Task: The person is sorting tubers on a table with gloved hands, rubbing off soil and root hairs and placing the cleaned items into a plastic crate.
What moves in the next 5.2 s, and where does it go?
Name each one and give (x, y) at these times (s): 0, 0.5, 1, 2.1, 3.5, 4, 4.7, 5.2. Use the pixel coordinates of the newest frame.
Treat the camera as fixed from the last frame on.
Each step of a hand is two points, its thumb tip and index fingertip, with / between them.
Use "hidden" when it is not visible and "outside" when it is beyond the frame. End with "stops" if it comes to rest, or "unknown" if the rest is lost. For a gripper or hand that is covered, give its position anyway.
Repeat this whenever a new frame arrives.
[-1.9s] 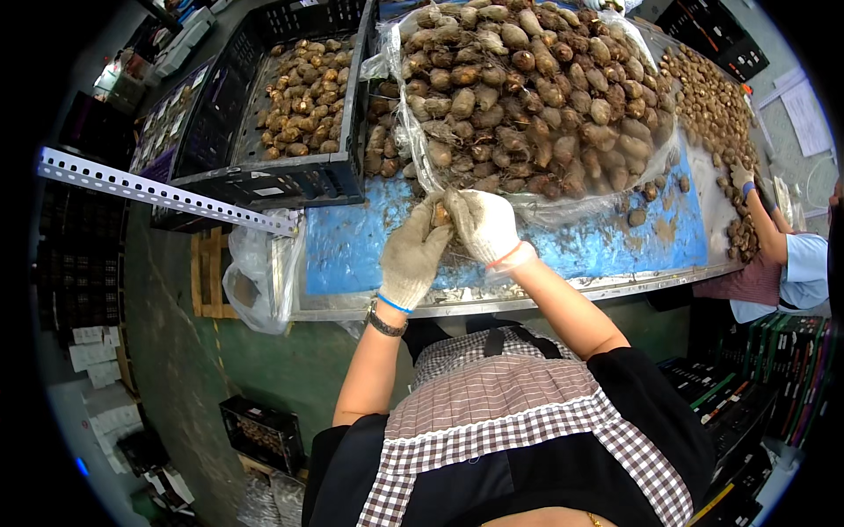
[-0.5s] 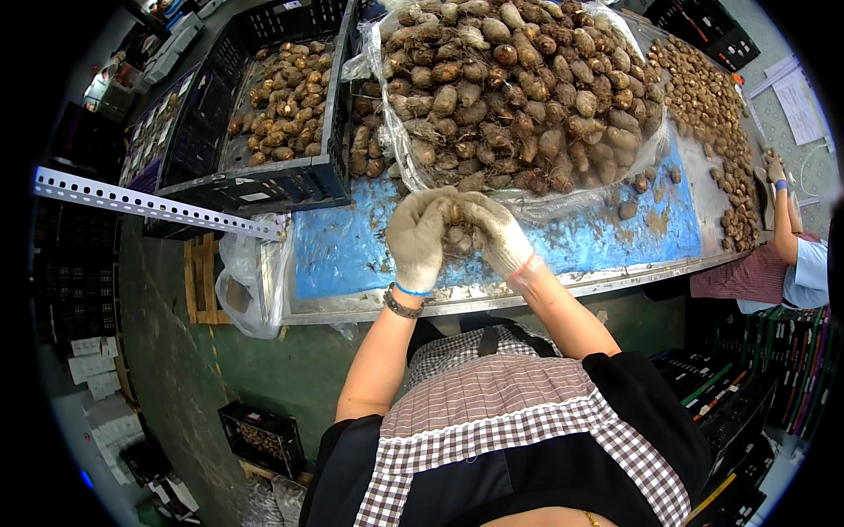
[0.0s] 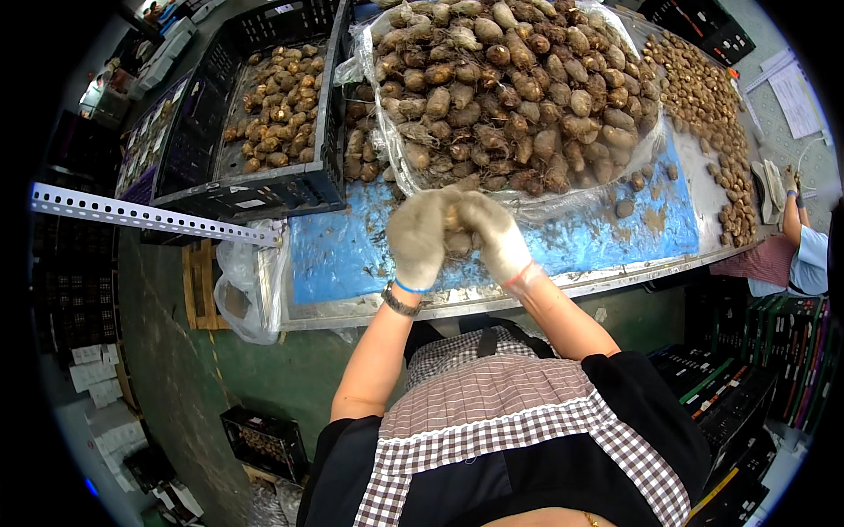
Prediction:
oblong taro tuber with white tip: hidden hidden (383, 193) hidden (444, 207) hidden hidden (446, 197)
left hand: (444, 197)/(449, 193) (443, 202)/(442, 195) (384, 200)/(369, 185) (399, 198)/(401, 197) (429, 197)/(438, 205) (441, 209)/(433, 201) (440, 187)/(433, 193) (430, 186)/(437, 181)
right hand: (467, 200)/(451, 199) (458, 213)/(438, 224) (672, 202)/(657, 182) (407, 190)/(405, 183) (443, 188)/(434, 186) (440, 193)/(431, 183) (440, 188)/(435, 167) (451, 171)/(435, 184)

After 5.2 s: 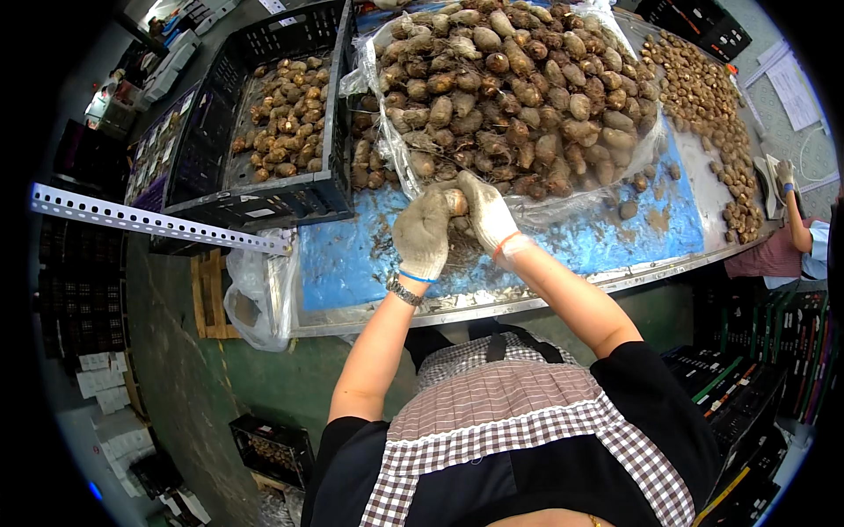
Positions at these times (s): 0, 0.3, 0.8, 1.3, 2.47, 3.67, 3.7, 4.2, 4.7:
oblong taro tuber with white tip: (454, 203) (464, 204) (467, 205) (473, 215) (492, 208) (608, 216) (629, 210) hidden hidden
hairy brown taro tuber: hidden hidden hidden hidden hidden (420, 225) (420, 225) (428, 224) (443, 207)
left hand: (438, 192)/(445, 187) (436, 193)/(446, 199) (437, 197)/(452, 201) (443, 199)/(457, 205) (459, 188)/(459, 184) (404, 208)/(403, 208) (393, 210)/(390, 209) (437, 234)/(421, 219) (443, 230)/(417, 190)
right hand: (458, 177)/(443, 191) (483, 180)/(468, 181) (478, 217)/(469, 183) (498, 202)/(493, 189) (501, 217)/(511, 175) (627, 214)/(607, 205) (647, 212)/(626, 202) (545, 212)/(534, 207) (446, 220)/(438, 193)

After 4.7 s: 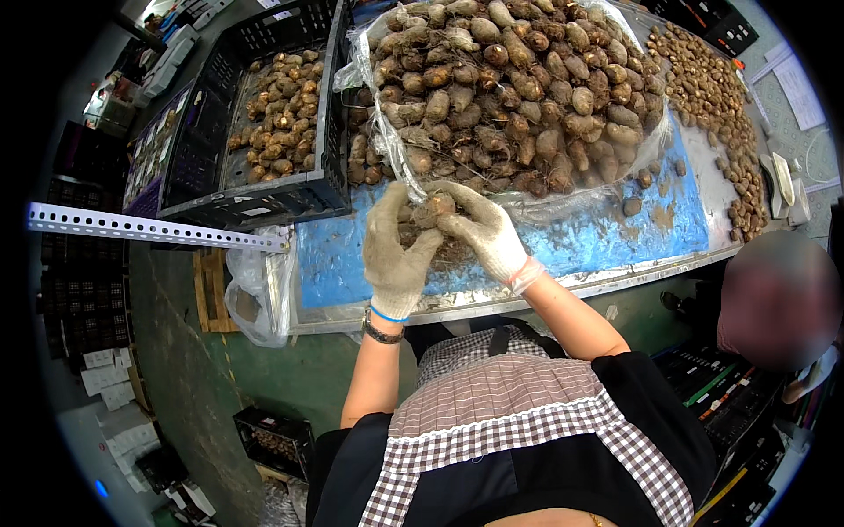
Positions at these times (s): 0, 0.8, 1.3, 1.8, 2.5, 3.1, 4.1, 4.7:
hairy brown taro tuber: (437, 207) (465, 203) (466, 203) (476, 204) (487, 207) (499, 208) hidden hidden
round taro tuber with orange tip: hidden hidden hidden hidden hidden hidden (404, 211) (435, 207)
left hand: (438, 230)/(411, 189) (467, 215)/(455, 184) (422, 187)/(424, 185) (459, 200)/(453, 184) (490, 208)/(479, 183) (472, 198)/(471, 185) (407, 220)/(393, 201) (413, 213)/(434, 202)
right hand: (441, 220)/(433, 191) (473, 203)/(460, 184) (477, 219)/(475, 175) (473, 226)/(478, 176) (486, 222)/(500, 157) (489, 234)/(506, 167) (641, 211)/(624, 199) (433, 221)/(430, 188)

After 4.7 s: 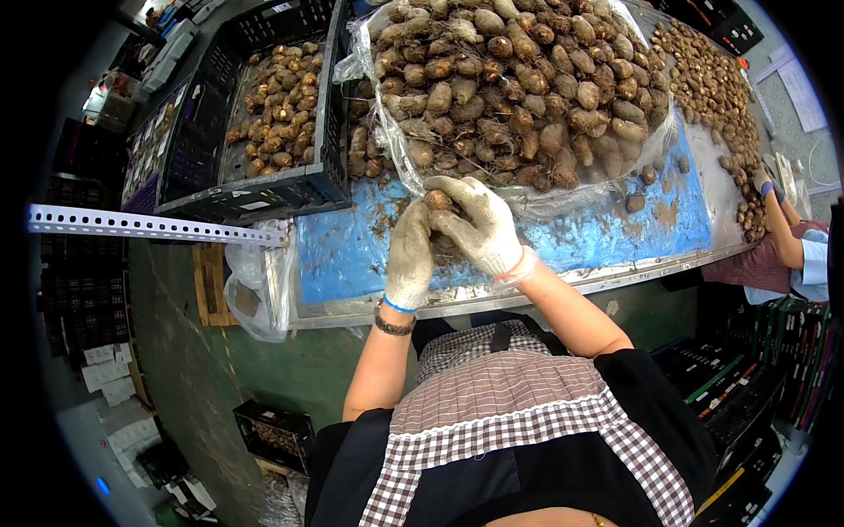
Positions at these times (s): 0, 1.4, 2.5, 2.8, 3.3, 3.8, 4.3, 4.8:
round taro tuber with orange tip: (437, 202) (455, 207) (439, 204) (442, 214) (451, 218) (453, 221) (464, 203) (476, 197)
left hand: (414, 208)/(435, 196) (421, 188)/(435, 182) (440, 213)/(434, 183) (423, 208)/(426, 188) (432, 205)/(434, 196) (442, 208)/(434, 197) (447, 206)/(438, 183) (444, 201)/(439, 184)
right hand: (434, 216)/(431, 182) (454, 231)/(461, 176) (466, 192)/(444, 178) (455, 230)/(443, 189) (456, 237)/(454, 182) (456, 241)/(455, 183) (463, 232)/(476, 167) (481, 219)/(490, 157)

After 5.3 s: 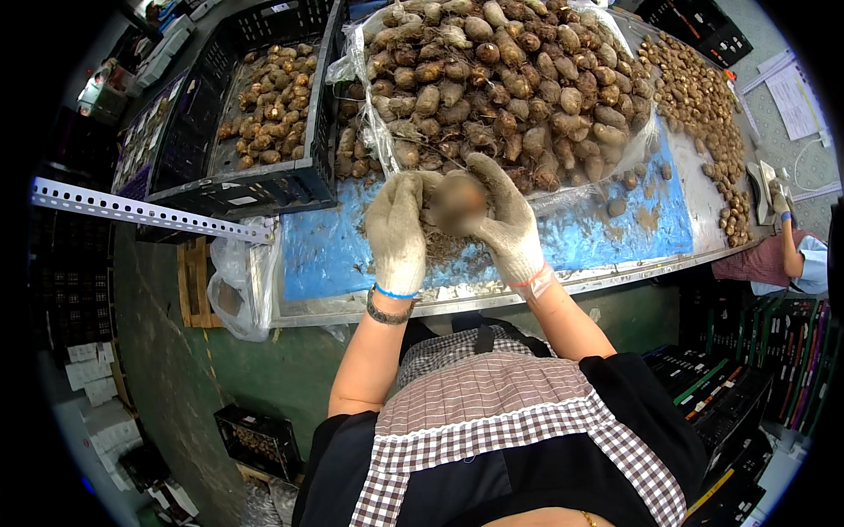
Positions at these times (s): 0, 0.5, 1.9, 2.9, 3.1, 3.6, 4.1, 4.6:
round taro tuber with orange tip: (459, 198) (454, 197) (431, 203) (429, 208) (420, 203) hidden hidden hidden
left hand: (410, 180)/(430, 173) (422, 182)/(430, 177) (424, 229)/(420, 187) (420, 226)/(415, 191) (420, 221)/(410, 186) (326, 161)/(291, 131) (367, 152)/(341, 132) (382, 196)/(371, 178)
right hand: (456, 226)/(472, 159) (450, 227)/(462, 163) (424, 208)/(415, 178) (423, 213)/(413, 184) (420, 202)/(408, 180) (469, 223)/(459, 219) (465, 243)/(462, 236) (462, 255)/(458, 250)

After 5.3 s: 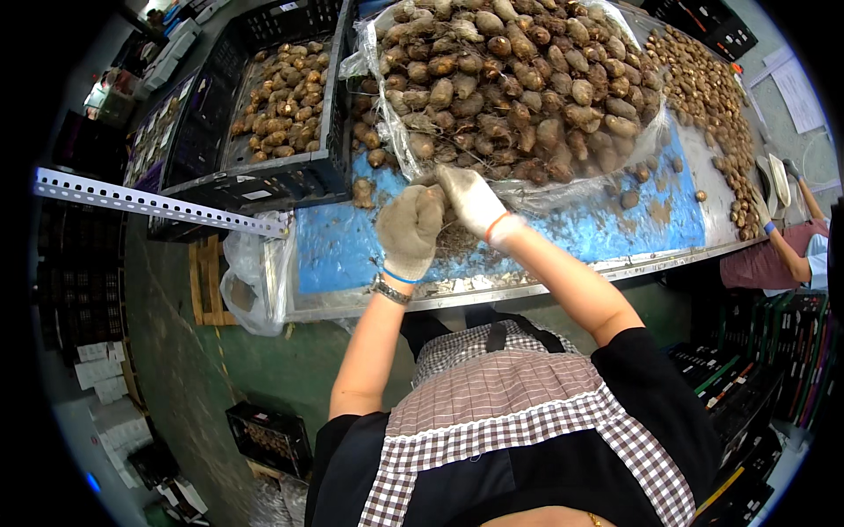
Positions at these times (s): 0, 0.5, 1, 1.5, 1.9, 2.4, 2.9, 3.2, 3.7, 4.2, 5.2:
large oblong taro tuber: (434, 196) (436, 199) (449, 177) (447, 169) (455, 166) (456, 190) (455, 175) (459, 190) (458, 186) (452, 185) (448, 169)
left hand: (433, 197)/(430, 194) (428, 174)/(448, 192) (461, 180)/(449, 167) (417, 151)/(441, 156) (445, 174)/(443, 177) (439, 168)/(436, 160) (450, 190)/(453, 171) (444, 192)/(457, 177) (455, 200)/(452, 179) (447, 196)/(434, 176) (433, 181)/(426, 161)
right hand: (429, 182)/(428, 186) (436, 195)/(417, 171) (451, 167)/(442, 176) (467, 164)/(464, 139) (467, 177)/(468, 150) (462, 200)/(465, 166) (465, 187)/(471, 163) (465, 172)/(462, 155) (466, 173)/(450, 165) (457, 179)/(439, 166) (450, 185)/(449, 148)

